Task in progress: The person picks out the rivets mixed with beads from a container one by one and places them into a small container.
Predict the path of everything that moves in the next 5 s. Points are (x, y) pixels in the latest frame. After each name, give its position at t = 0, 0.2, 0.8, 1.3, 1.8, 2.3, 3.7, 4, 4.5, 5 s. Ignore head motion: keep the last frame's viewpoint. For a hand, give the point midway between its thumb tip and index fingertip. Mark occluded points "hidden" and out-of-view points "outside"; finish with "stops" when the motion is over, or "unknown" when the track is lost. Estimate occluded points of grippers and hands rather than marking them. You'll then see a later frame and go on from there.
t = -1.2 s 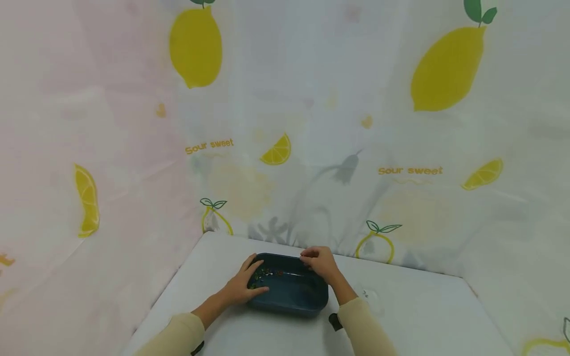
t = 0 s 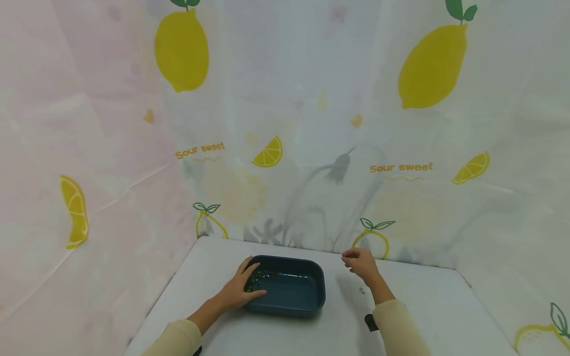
small metal rivet: (342, 258) (347, 261) (368, 266) (376, 274) (373, 279) (371, 279) (370, 279) (369, 279) hidden hidden
right hand: (339, 259) (344, 261) (364, 266) (374, 274) (370, 279) (368, 279) (367, 280) (367, 280) (368, 258) (345, 253)

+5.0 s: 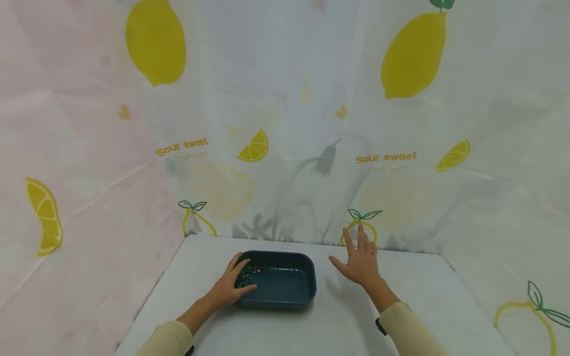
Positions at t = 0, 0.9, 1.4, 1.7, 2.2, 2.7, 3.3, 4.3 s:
right hand: (334, 245) (304, 253) (300, 259) (296, 260) (282, 261) (264, 266) (252, 261) (246, 277)

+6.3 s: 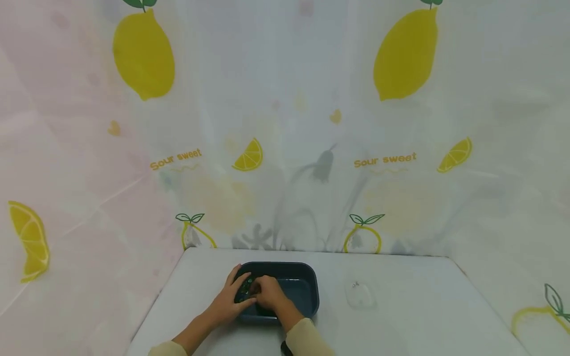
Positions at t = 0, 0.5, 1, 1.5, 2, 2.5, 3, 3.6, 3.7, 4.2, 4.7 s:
small metal rivet: hidden hidden hidden hidden hidden hidden hidden (248, 289) (250, 287) (266, 274) (282, 266)
right hand: (246, 296) (246, 298) (245, 298) (245, 297) (245, 297) (245, 298) (244, 298) (244, 293) (243, 290) (260, 276) (278, 268)

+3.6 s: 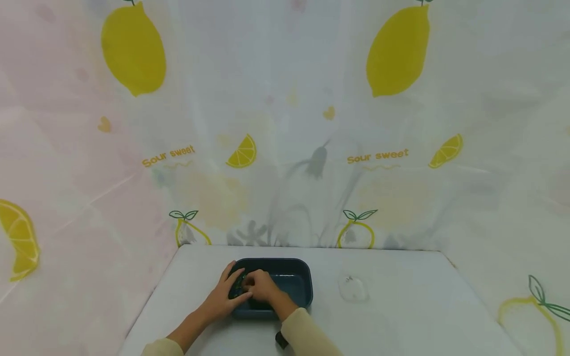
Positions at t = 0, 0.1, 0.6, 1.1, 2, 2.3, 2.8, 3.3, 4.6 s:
small metal rivet: (243, 285) (245, 283) (261, 271) (277, 262) (307, 258) (316, 259) (331, 258) (345, 262) (355, 271)
right hand: (238, 289) (238, 287) (255, 272) (272, 264) (302, 260) (312, 259) (329, 257) (342, 262) (353, 271)

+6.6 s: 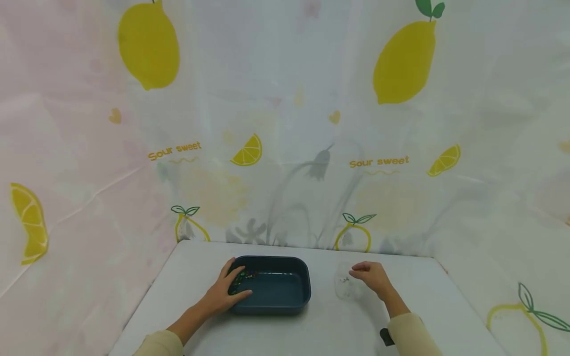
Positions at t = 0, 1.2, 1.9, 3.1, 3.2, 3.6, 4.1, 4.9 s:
right hand: (347, 273) (311, 258) (291, 266) (265, 272) (264, 272) (258, 274) (253, 271) (243, 268)

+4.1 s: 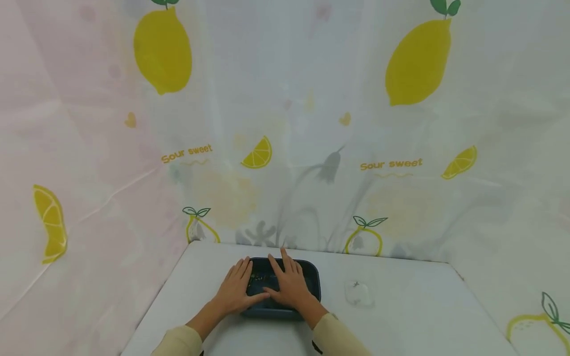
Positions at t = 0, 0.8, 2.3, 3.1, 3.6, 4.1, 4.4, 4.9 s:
right hand: (262, 273) (252, 270) (251, 280) (250, 281) (249, 284) (250, 283) stops

